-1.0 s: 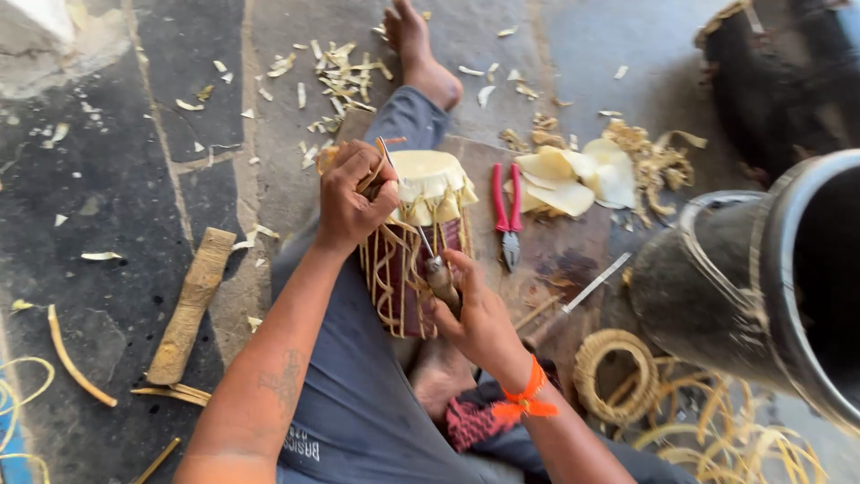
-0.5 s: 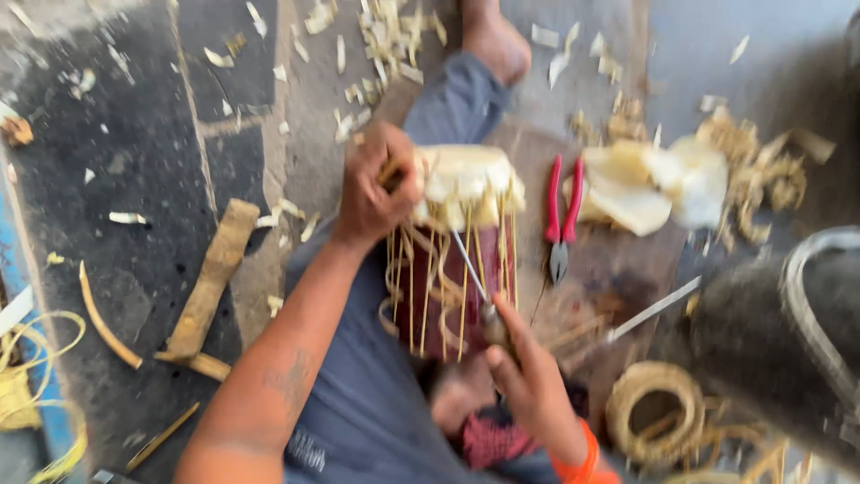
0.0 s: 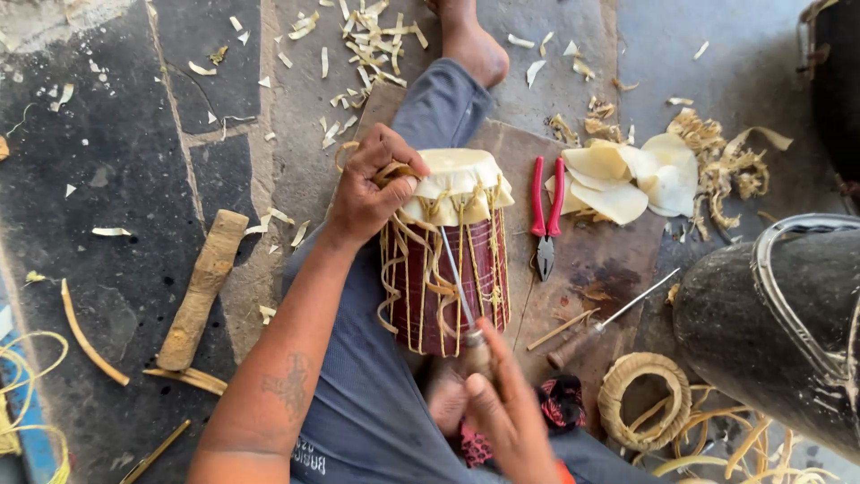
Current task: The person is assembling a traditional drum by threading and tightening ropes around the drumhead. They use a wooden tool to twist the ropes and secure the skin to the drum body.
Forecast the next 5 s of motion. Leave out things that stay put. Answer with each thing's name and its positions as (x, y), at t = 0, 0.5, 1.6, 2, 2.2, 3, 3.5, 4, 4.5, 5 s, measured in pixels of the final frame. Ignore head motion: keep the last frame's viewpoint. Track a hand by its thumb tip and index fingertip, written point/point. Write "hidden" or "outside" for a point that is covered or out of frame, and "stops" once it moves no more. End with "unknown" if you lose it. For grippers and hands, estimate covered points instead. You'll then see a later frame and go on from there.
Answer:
wooden-handled awl: (472, 332) (510, 309) (467, 298) (465, 252) (456, 256) (522, 353) stops
small maroon drum with cream skin: (446, 250) (446, 250) (441, 251) (447, 243) (441, 248) (452, 269) (451, 267) (454, 267) (455, 283) (455, 283)
tan rawhide lacing strip: (394, 173) (398, 168) (390, 163) (396, 173) (390, 174) (439, 244) (449, 240) (456, 241) (472, 309) (573, 452)
left hand: (414, 180)/(418, 175) (421, 173)/(420, 168) (408, 159)/(408, 163) (417, 166)/(405, 167) (419, 162)/(405, 172) (452, 213)/(447, 192) (451, 211)/(448, 186) (454, 215)/(452, 193) (429, 303)/(450, 297) (497, 401)/(494, 385)
right hand: (475, 380)/(483, 328) (537, 326)/(504, 304) (475, 335)/(488, 306) (529, 316)/(530, 271) (467, 307)/(491, 276) (469, 283)/(470, 274) (467, 281)/(493, 255) (460, 275)/(480, 268) (479, 349)/(461, 344) outside

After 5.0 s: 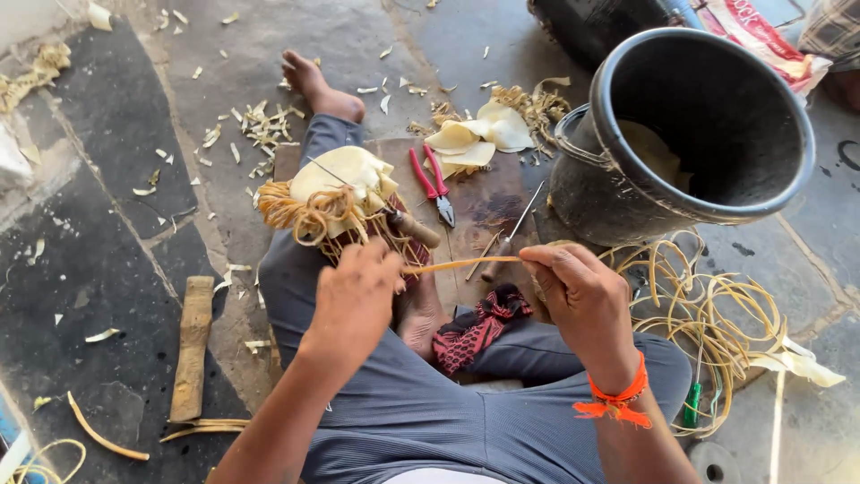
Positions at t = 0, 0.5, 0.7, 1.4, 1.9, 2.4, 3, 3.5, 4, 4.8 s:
wooden-handled awl: (396, 218) (396, 218) (396, 218) (369, 236) (368, 237) (368, 236) (370, 244) (370, 244) (370, 244) (342, 233)
small maroon drum with cream skin: (357, 218) (357, 218) (357, 218) (357, 218) (357, 218) (357, 218) (357, 218) (357, 218) (357, 218) (329, 227)
tan rawhide lacing strip: (450, 265) (467, 274) (294, 227) (310, 209) (311, 211) (307, 212) (298, 208) (303, 210) (316, 205) (276, 174)
left hand: (403, 280)/(396, 273) (451, 283)/(467, 258) (325, 194)/(318, 196) (292, 164)/(289, 168) (290, 158)/(287, 166) (290, 157)/(292, 165) (284, 171)/(282, 175) (286, 180)/(283, 176) (307, 201)/(307, 205) (290, 185)/(279, 186)
right hand: (531, 263)/(527, 250) (471, 270)/(486, 259) (472, 211)/(484, 213) (383, 269)/(397, 248) (382, 271)/(394, 248) (386, 273)/(393, 249) (290, 163)/(290, 167) (296, 155)/(297, 162) (295, 163)/(306, 167) (348, 258)/(347, 223)

